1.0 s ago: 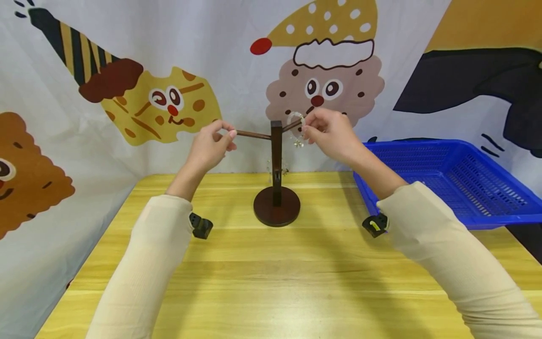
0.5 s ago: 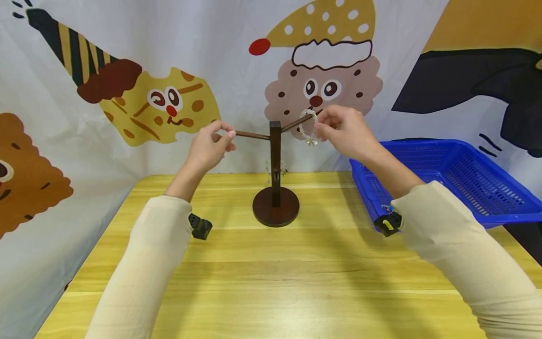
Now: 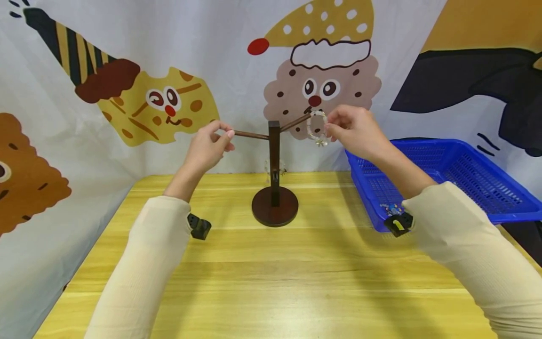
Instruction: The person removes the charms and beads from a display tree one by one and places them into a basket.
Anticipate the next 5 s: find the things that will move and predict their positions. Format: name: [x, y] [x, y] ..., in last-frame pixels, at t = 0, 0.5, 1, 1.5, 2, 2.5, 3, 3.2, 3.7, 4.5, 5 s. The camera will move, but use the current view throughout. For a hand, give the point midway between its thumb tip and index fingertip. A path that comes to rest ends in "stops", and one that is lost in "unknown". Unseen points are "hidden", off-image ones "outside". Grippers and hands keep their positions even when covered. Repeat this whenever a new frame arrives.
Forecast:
white bead bracelet with small charms: [318, 127] [331, 134] [357, 144] [382, 163] [400, 185] [402, 200] [396, 209] [396, 209] [396, 209] [396, 209] hidden
right hand: [327, 126] [342, 130] [368, 140] [395, 160] [415, 182] [416, 197] [413, 182] [402, 174] [362, 167] [321, 144] [310, 118]

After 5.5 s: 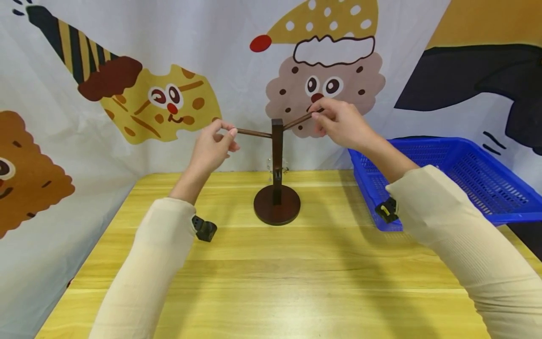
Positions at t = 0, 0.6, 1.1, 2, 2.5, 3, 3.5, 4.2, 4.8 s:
left hand: [237, 130] [268, 173] [281, 179] [263, 174] [254, 164] stops
right hand: [312, 114] [312, 115] [313, 115] [314, 131] [294, 142] [287, 146] [296, 157] [295, 187] [289, 185]

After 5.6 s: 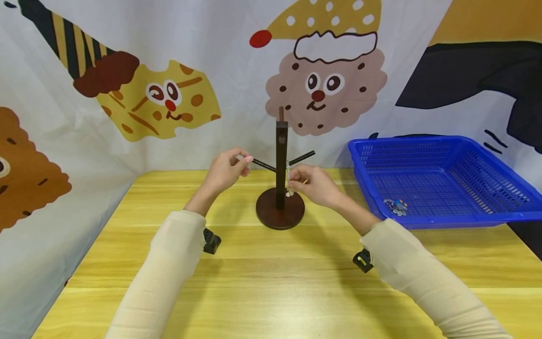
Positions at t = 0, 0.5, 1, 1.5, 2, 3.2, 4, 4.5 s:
pale bead bracelet with dangling pendants: [289, 180] [292, 181] [296, 179] [304, 173] [315, 168] [343, 166] [389, 172] [411, 190]
right hand: [290, 184] [292, 182] [299, 175] [309, 170] [318, 163] [349, 160] [401, 166] [425, 183]

